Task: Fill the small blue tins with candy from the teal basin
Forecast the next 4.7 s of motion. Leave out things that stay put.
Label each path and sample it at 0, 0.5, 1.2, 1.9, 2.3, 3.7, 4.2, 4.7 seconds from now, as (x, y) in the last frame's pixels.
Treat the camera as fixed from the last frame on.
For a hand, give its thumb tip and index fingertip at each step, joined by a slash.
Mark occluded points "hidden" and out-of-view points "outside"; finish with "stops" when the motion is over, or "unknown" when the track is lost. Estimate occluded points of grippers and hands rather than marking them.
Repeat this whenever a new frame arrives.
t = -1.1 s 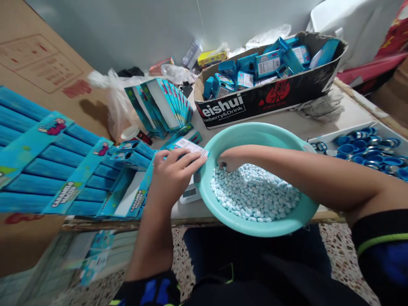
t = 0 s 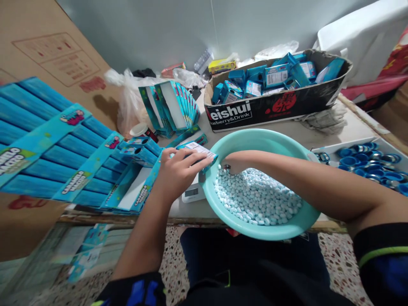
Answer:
small blue candy tin: (200, 155) (197, 156) (185, 162) (189, 164) stops
left hand: (198, 162)/(214, 158) (197, 161)/(210, 154) (189, 165)/(181, 154) (173, 162)/(179, 153) (172, 161)/(180, 156) (191, 168)/(185, 158) (176, 166)/(177, 153) (175, 165)/(176, 154)

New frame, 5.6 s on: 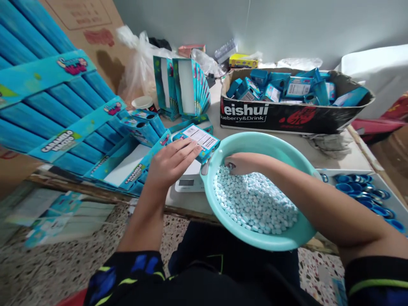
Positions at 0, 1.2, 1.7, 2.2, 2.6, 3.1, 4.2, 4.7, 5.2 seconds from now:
small blue candy tin: (198, 143) (192, 153) stops
left hand: (190, 156)/(202, 150) (179, 154)/(176, 141) (176, 153)/(175, 141) (178, 153)/(177, 142) (176, 152)/(179, 143) (188, 157)/(181, 143) (169, 151)/(166, 145) (168, 150)/(170, 148) (165, 150)/(169, 148)
right hand: (233, 173)/(229, 171) (235, 171)/(231, 171) (235, 172)/(230, 172) (234, 170)/(230, 171) (237, 162)/(233, 163) (236, 163)/(230, 164) (196, 146)/(194, 148) (196, 145)/(196, 146) (219, 148)/(217, 152)

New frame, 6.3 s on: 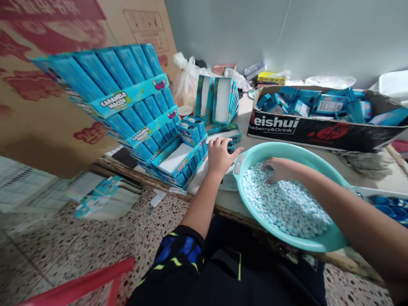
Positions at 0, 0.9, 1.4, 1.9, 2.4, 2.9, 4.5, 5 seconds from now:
small blue candy tin: (228, 147) (183, 132) (178, 150) (180, 148) (229, 147) (294, 145) (270, 149) (269, 149)
small blue candy tin: hidden hidden hidden (366, 98) (374, 106) (341, 127) hidden hidden
left hand: (243, 149)/(233, 142) (195, 132)/(189, 121) (192, 147)/(180, 146) (194, 143)/(185, 145) (277, 125)/(267, 123) (303, 136)/(296, 122) (274, 153)/(278, 141) (273, 153)/(277, 141)
right hand: (268, 183)/(263, 173) (265, 181)/(260, 170) (310, 115)/(304, 117) (323, 120)/(355, 101) (337, 122)/(363, 104) (320, 146)/(333, 128) (279, 186)/(282, 182) unknown

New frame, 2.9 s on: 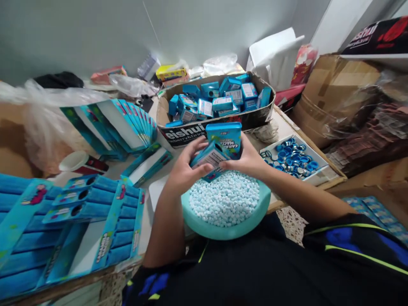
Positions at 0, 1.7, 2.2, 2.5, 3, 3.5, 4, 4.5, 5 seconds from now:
small blue candy tin: (209, 160) (199, 164) (198, 165) (191, 164) (199, 168) (204, 179) stops
left hand: (205, 159)/(199, 139) (202, 169)/(200, 156) (201, 170)/(199, 156) (197, 169)/(192, 155) (202, 176)/(199, 162) (211, 184)/(212, 169) (212, 184)/(213, 169) stops
right hand: (220, 162)/(225, 135) (220, 195)/(223, 184) unknown

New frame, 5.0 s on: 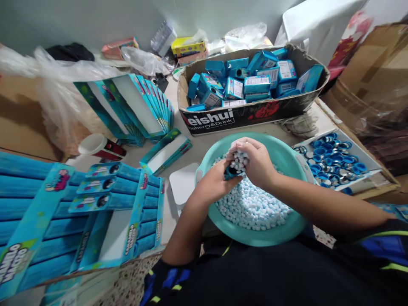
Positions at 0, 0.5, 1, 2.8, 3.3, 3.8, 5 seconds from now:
small blue candy tin: (233, 171) (230, 169) (226, 164) (219, 152) (224, 155) (232, 169) (229, 164)
left hand: (242, 177)/(243, 157) (239, 174)/(238, 161) (235, 169)/(232, 153) (225, 156)/(217, 142) (228, 161)/(223, 146) (237, 175)/(240, 159) (237, 170)/(234, 154)
right hand: (235, 143)/(236, 150) (232, 146)/(226, 164) (235, 154)/(233, 159) (216, 182)/(218, 188) (223, 172)/(215, 183) (253, 143)/(244, 150) (243, 146)/(226, 150)

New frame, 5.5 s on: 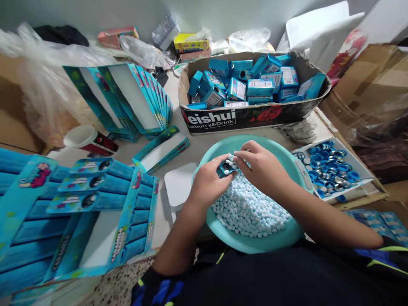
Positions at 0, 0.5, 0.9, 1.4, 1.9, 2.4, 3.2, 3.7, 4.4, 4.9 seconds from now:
small blue candy tin: (228, 167) (227, 171) (230, 168) (232, 167) (230, 169) (226, 170) (221, 157) (217, 155) (233, 174) (229, 173)
left hand: (233, 173)/(233, 157) (234, 175)/(233, 156) (232, 174)/(231, 160) (228, 167)/(230, 156) (233, 178)/(230, 157) (234, 175)/(233, 156) (230, 163)/(213, 143) (226, 160)/(215, 145) (241, 182)/(241, 173) (239, 180)/(233, 166)
right hand: (236, 159)/(235, 167) (229, 168)/(226, 169) (244, 161)/(237, 167) (242, 159)/(236, 161) (240, 163)/(235, 170) (231, 160)/(226, 163) (241, 152)/(232, 146) (221, 216)/(225, 206) (237, 146)/(236, 156) (238, 153)/(224, 152)

